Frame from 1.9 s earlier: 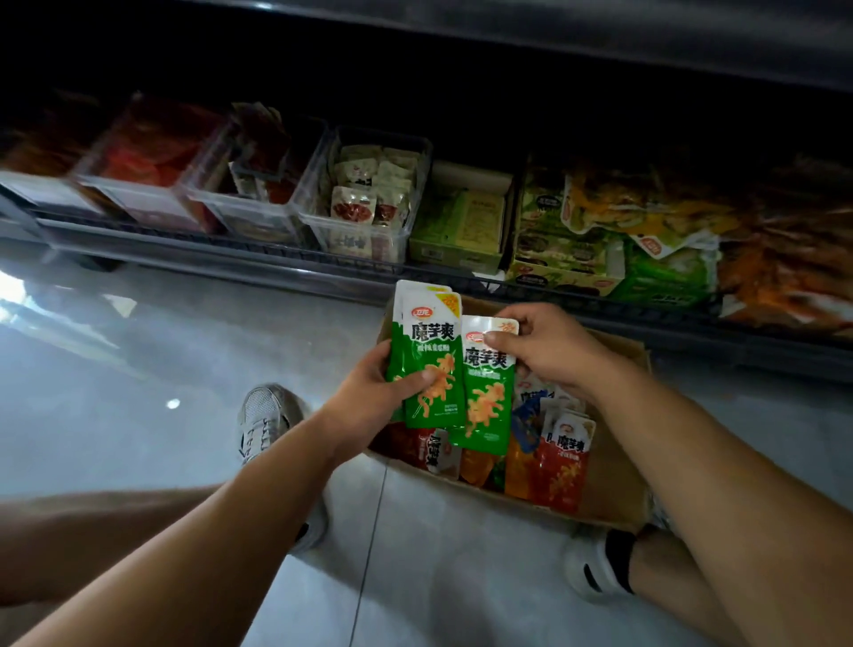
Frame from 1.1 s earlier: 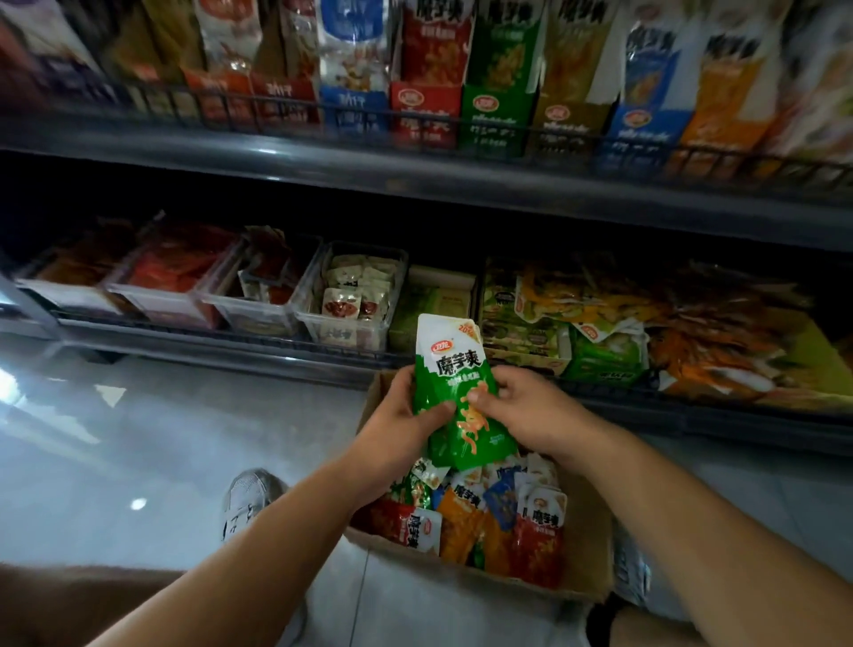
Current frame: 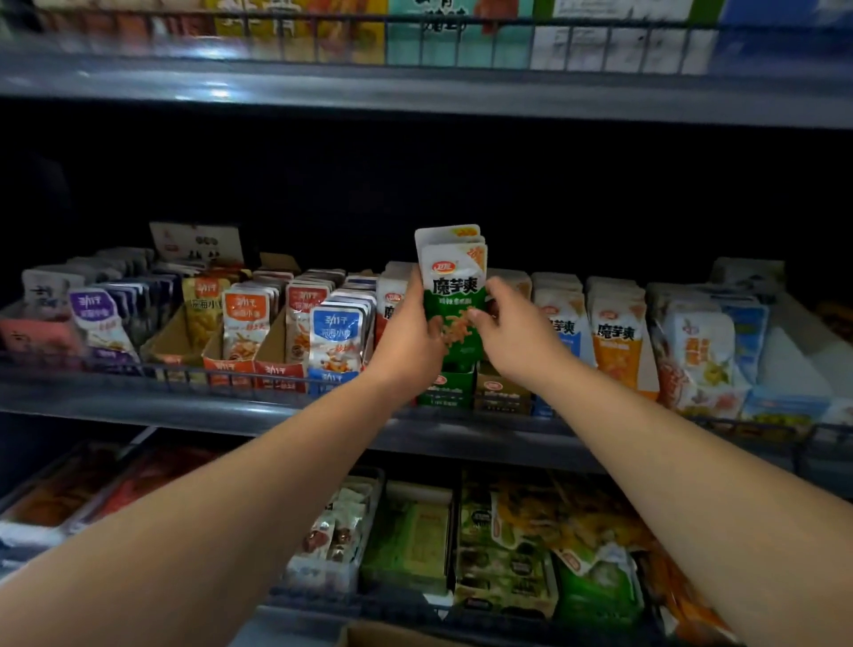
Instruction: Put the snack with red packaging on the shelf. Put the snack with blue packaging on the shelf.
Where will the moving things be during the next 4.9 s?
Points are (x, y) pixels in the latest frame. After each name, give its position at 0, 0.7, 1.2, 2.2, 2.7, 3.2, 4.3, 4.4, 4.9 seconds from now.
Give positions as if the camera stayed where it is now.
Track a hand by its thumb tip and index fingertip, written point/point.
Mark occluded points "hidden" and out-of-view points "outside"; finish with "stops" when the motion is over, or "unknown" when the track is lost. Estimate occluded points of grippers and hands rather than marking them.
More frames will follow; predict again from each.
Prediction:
stack of green snack packets: (443, 287) (438, 331) hidden hidden hidden hidden hidden hidden hidden
green snack packet: (457, 304) (453, 343) (450, 337) (452, 327) (449, 341) hidden hidden hidden hidden
left hand: (434, 320)/(439, 260) (433, 357)/(424, 327) (432, 356)/(417, 351) (432, 356)/(419, 352) (409, 380)/(402, 360) outside outside outside outside
right hand: (469, 308)/(469, 289) (460, 346)/(465, 329) (449, 346)/(457, 284) (457, 326)/(466, 273) (462, 456)/(464, 425) outside outside outside outside

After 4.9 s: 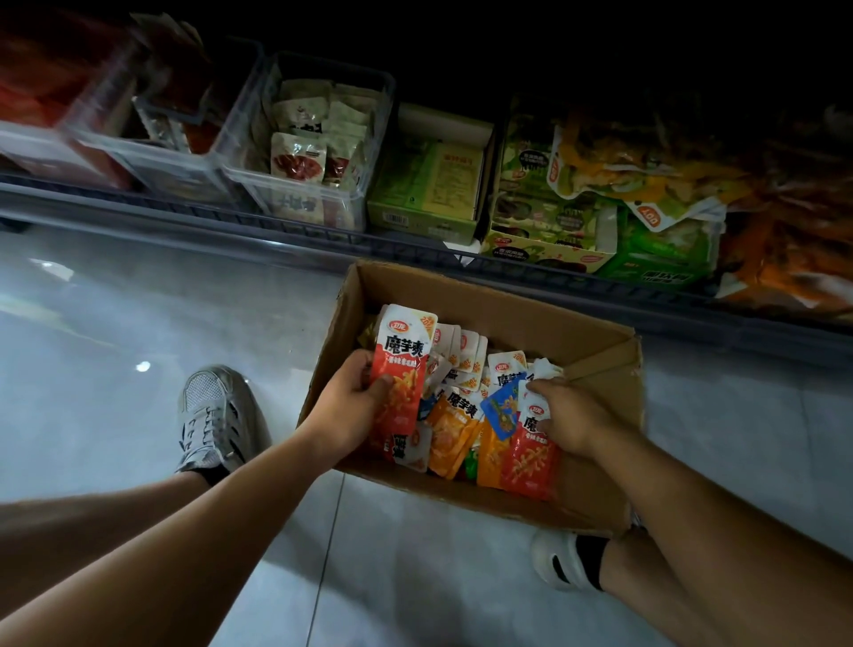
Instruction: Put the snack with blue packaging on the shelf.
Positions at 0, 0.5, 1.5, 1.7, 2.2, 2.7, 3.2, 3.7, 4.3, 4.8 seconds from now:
red snack packet: (400, 371) (406, 372) (396, 354) (396, 354) (394, 353) (401, 361) (392, 352) (384, 350) (387, 355) (381, 348)
red snack packet: (533, 447) (527, 455) (421, 384) (422, 384) (421, 385) (424, 371) (413, 359) (406, 358) (413, 362) (407, 353)
red snack packet: hidden hidden (540, 451) (540, 451) (505, 421) (450, 394) (444, 382) (435, 374) (436, 361) (426, 352)
red snack packet: hidden hidden hidden hidden (542, 456) (542, 456) (542, 456) (502, 409) (456, 383) (447, 373)
left hand: (389, 367)/(389, 356) (395, 371)/(394, 356) (413, 379)/(399, 358) (417, 382)/(402, 358) (416, 380)/(398, 353) (421, 392)/(406, 365) (413, 382)/(399, 360) (408, 375)/(391, 354) (416, 389)/(399, 363) (412, 384)/(392, 360)
right hand: (538, 422)/(529, 378) (530, 413)/(521, 411) (548, 418)/(539, 387) (555, 416)/(542, 390) (519, 368)/(518, 372) (506, 346)/(503, 332) (555, 418)/(540, 402) (515, 344)/(508, 347) (503, 330)/(508, 318) (542, 415)/(541, 369)

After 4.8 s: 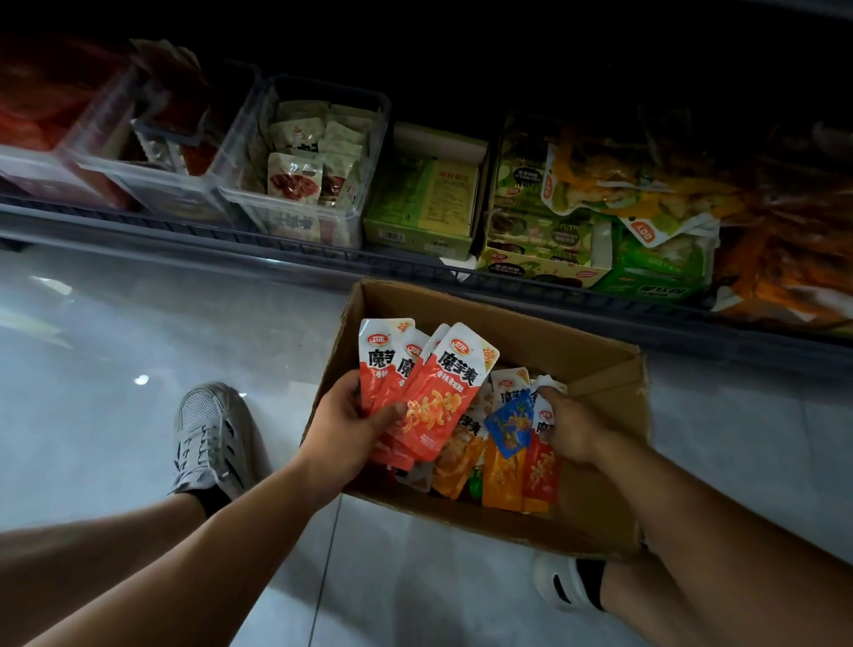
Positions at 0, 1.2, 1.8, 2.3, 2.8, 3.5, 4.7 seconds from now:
red snack packet: (377, 367) (400, 339) (446, 255) hidden hidden hidden hidden
red snack packet: (403, 374) (432, 343) (485, 278) hidden hidden hidden hidden
red snack packet: (541, 460) (488, 375) (603, 317) hidden hidden hidden outside
left hand: (408, 403)/(389, 377) (438, 384)/(419, 345) (510, 336)/(489, 263) unknown
right hand: (541, 431)/(540, 383) (514, 322)/(533, 301) (578, 276)/(566, 246) unknown

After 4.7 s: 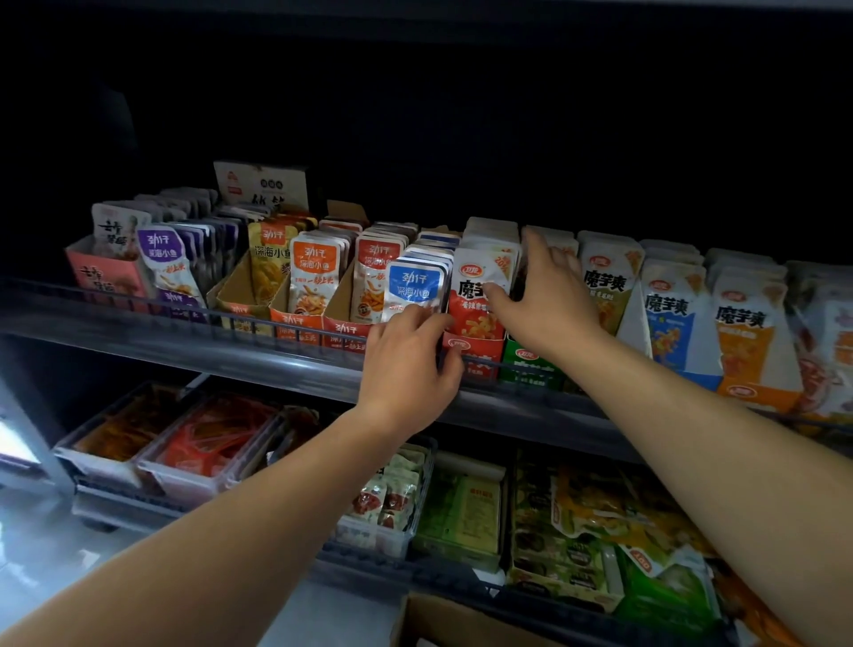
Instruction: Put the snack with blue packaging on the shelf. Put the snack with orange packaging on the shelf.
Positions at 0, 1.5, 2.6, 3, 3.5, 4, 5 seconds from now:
left hand: (458, 343)/(453, 318) outside outside outside outside outside outside
right hand: (489, 282)/(527, 224) outside outside outside outside outside outside

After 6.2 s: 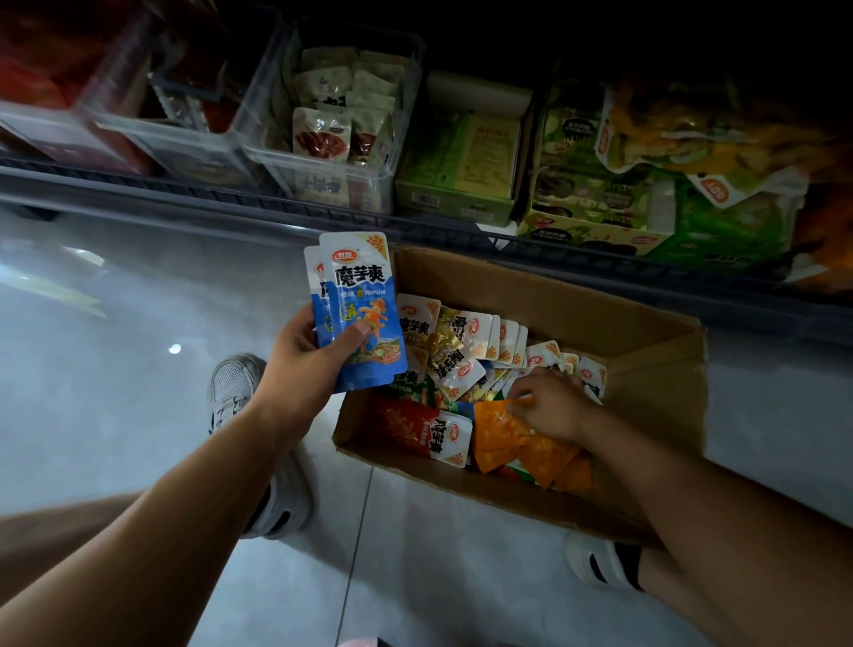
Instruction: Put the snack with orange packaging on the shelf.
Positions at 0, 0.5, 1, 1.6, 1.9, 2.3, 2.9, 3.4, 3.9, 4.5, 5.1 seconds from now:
blue snack packet: (320, 304) (334, 297) (393, 325) (362, 310) (342, 309) (345, 304) (341, 304) (371, 306) (408, 253) outside hidden
blue snack packet: (363, 310) (375, 311) (432, 340) (390, 308) (371, 306) (375, 302) (371, 305) (404, 309) (449, 270) hidden hidden
blue snack packet: hidden (517, 363) (507, 375) (433, 319) (416, 314) (417, 313) (413, 310) (451, 316) (513, 318) hidden hidden
blue snack packet: hidden hidden hidden hidden hidden (484, 449) (526, 336) (592, 236) (576, 265) outside hidden
orange snack packet: (501, 430) (513, 447) (513, 447) (513, 447) (503, 453) (517, 454) stops
left hand: (364, 324)/(357, 307) (378, 330)/(372, 306) (427, 364)/(432, 339) (403, 354)/(399, 326) (385, 346)/(382, 322) (388, 342)/(385, 319) (390, 342)/(383, 317) (422, 347)/(411, 321) (486, 320)/(478, 283) (673, 130)/(661, 14) unknown
right hand: (505, 402)/(503, 400) (539, 350)/(524, 341) (498, 337)/(496, 308) (511, 258)/(514, 256) (486, 431)/(477, 416) (498, 429)/(494, 433) (534, 329)/(541, 318) (614, 251)/(640, 216) (598, 304)/(673, 222) (818, 120)/(817, 105) unknown

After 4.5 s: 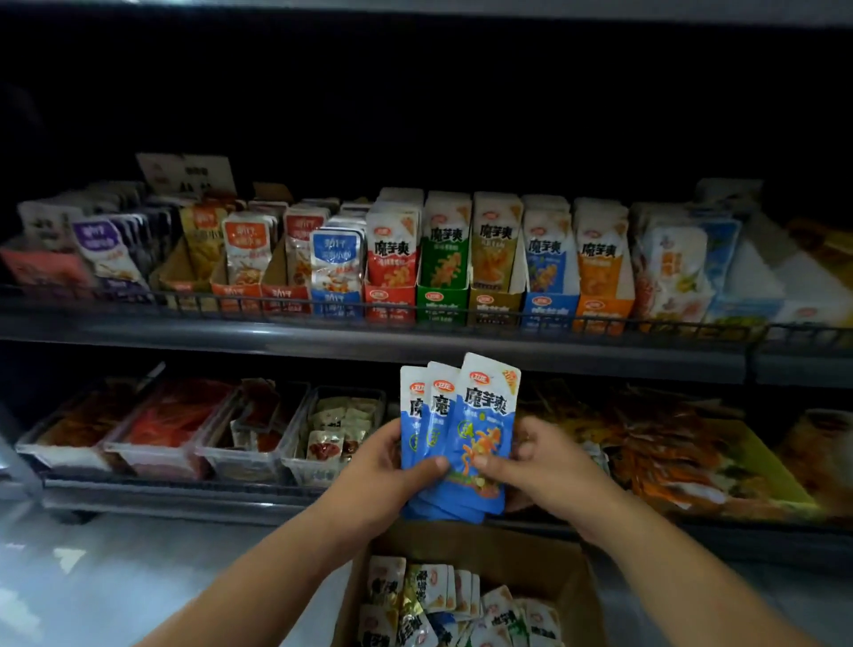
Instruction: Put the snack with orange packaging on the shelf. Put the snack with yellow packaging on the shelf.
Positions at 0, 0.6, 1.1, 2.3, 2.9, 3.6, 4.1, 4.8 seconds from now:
blue snack packet: (481, 434) (585, 220) (556, 242) (557, 256) (549, 259) (547, 266) (547, 266) hidden
left hand: (443, 465)/(441, 433) (563, 250)/(556, 201) (539, 281)/(541, 227) (542, 280)/(526, 245) (539, 278)/(517, 259) (531, 277)/(520, 255) (405, 466)/(402, 462) (386, 598)/(383, 578)
right hand: (473, 461)/(488, 451) (581, 227)/(583, 202) (564, 245)/(568, 219) (555, 261)/(578, 209) (550, 253)/(553, 201) (567, 260)/(578, 215) (513, 492)/(509, 487) outside/(520, 623)

